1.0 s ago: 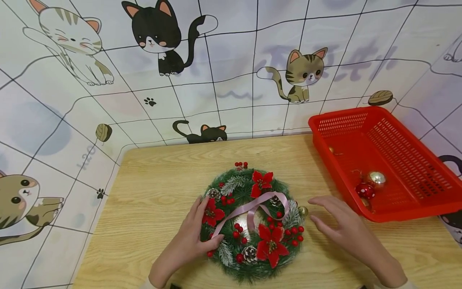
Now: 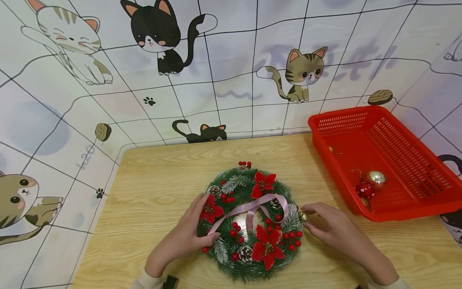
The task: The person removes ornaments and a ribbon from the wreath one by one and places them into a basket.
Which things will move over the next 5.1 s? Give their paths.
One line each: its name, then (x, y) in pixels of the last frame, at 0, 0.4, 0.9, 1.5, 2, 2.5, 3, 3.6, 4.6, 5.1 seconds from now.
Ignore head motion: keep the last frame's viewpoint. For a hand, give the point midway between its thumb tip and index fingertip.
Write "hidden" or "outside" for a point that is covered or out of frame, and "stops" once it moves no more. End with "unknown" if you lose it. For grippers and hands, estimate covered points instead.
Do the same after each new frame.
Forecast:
small gold ornament: (302, 216) (304, 215) (315, 207) (318, 201) (332, 195) (345, 189) (363, 188) (364, 190) stops
left hand: (217, 213) (217, 211) (215, 209) (212, 208) (210, 204) (214, 208) (215, 209) unknown
right hand: (305, 218) (308, 217) (317, 210) (322, 204) (335, 198) (349, 192) (367, 190) (368, 191) stops

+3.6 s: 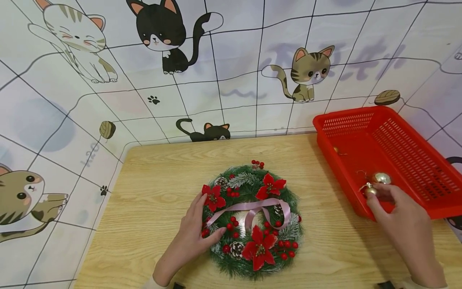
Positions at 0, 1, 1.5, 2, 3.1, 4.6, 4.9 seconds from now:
small gold ornament: (370, 192) (369, 194) (368, 194) (349, 167) hidden hidden hidden
right hand: (374, 193) (374, 196) (374, 197) (371, 194) (351, 191) (313, 203) (307, 205)

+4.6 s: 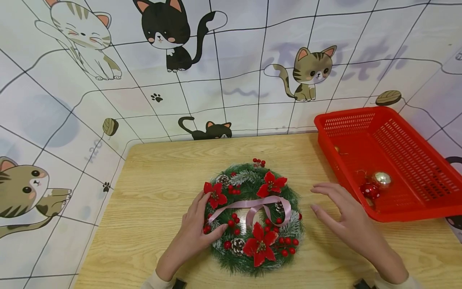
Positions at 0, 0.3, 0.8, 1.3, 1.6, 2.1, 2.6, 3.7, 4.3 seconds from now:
right hand: (314, 201) (308, 203) (297, 208) (293, 208) (291, 207) (287, 207) (283, 204) (281, 199) (282, 204)

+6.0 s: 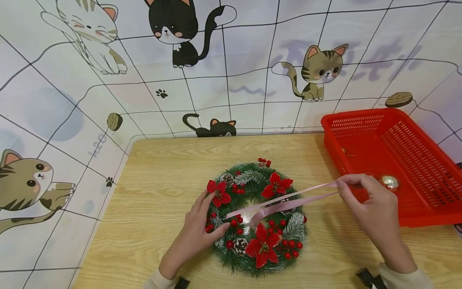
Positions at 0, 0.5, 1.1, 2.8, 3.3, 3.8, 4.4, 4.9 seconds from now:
pink satin ribbon: (307, 195) (328, 188) (346, 187) hidden hidden (406, 168) (396, 200) (388, 203)
right hand: (343, 183) (365, 177) (390, 171) unknown

